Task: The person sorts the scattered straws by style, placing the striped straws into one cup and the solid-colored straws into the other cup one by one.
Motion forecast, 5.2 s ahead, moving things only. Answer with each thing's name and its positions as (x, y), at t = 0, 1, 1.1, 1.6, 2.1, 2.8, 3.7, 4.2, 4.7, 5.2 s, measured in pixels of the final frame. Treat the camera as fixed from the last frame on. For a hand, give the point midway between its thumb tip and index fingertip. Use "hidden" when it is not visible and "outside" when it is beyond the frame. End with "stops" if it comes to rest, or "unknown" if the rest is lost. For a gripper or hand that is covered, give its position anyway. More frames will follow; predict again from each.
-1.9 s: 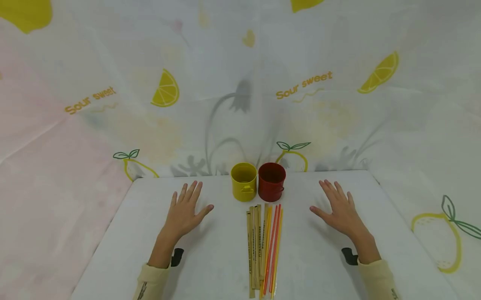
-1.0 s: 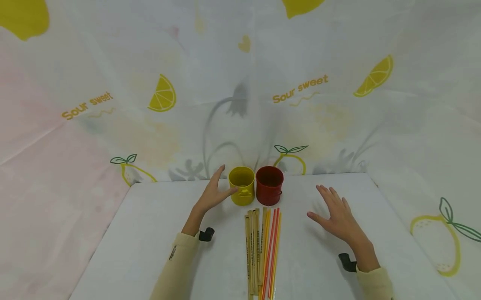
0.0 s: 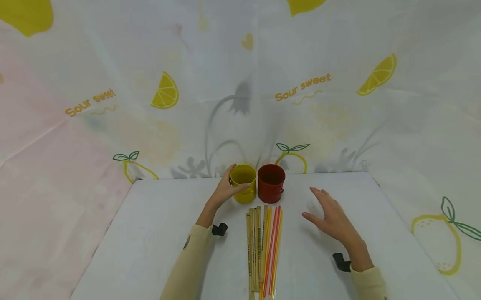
brown paper-wrapped straw: (264, 242) (264, 242) (264, 242) (264, 242) (264, 242) (262, 241) (266, 214) (270, 191) (276, 163) (270, 162)
right hand: (303, 202) (273, 216) (269, 218) (262, 227) (259, 230) (259, 232) (262, 209) (271, 183) (274, 162) (266, 162)

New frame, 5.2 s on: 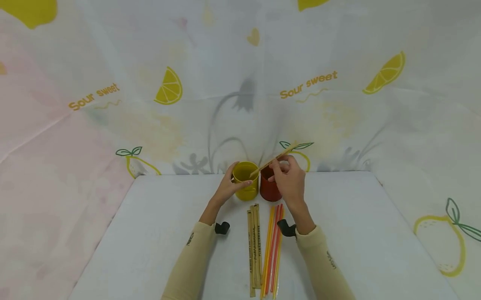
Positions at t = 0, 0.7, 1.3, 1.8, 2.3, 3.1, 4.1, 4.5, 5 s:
brown paper-wrapped straw: (274, 160) (262, 169) (257, 175) (259, 173) stops
right hand: (270, 160) (260, 169) (252, 178) (253, 181) (256, 192) (255, 224) (255, 232) stops

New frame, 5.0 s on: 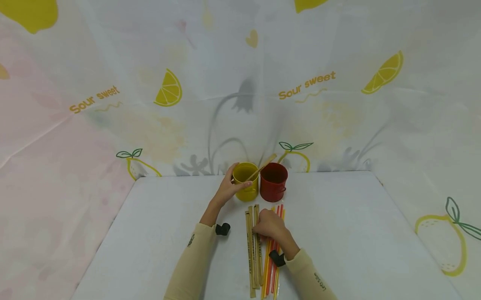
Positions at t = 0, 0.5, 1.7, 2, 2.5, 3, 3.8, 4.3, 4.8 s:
brown paper-wrapped straw: (257, 245) (260, 239) (271, 170) (273, 162) (272, 158) (268, 162) (260, 169) (257, 174) (257, 175)
right hand: (254, 233) (257, 225) (271, 169) (274, 159) (274, 156) (269, 161) (259, 172) (254, 177) (251, 181)

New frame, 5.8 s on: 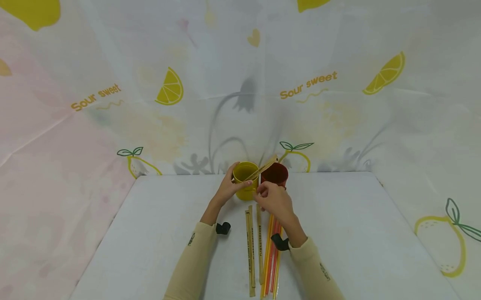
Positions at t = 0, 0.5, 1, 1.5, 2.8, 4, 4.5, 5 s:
brown paper-wrapped straw: (260, 242) (260, 242) (260, 242) (260, 242) (265, 219) (276, 163) (270, 165) (265, 168)
right hand: (251, 195) (251, 213) (252, 224) (255, 227) (259, 207) (277, 162) (272, 164) (266, 168)

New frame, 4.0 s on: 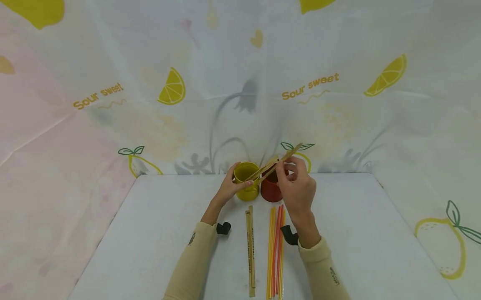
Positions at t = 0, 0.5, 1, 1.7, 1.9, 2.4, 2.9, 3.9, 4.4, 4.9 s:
brown paper-wrapped straw: (277, 163) (272, 165) (266, 168) (257, 173) stops
right hand: (279, 162) (274, 165) (268, 168) (259, 176) (259, 177) (258, 180) (256, 186) (249, 217) (248, 226) (250, 230)

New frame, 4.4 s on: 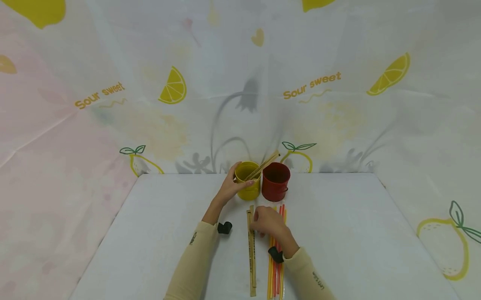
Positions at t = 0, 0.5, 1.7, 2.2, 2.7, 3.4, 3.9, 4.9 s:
brown paper-wrapped straw: (253, 244) (254, 244) (260, 242) (262, 228) (269, 203) (278, 175) (274, 166) (258, 173)
right hand: (249, 226) (251, 230) (252, 227) (255, 214) (265, 196) (279, 169) (278, 164) (261, 171)

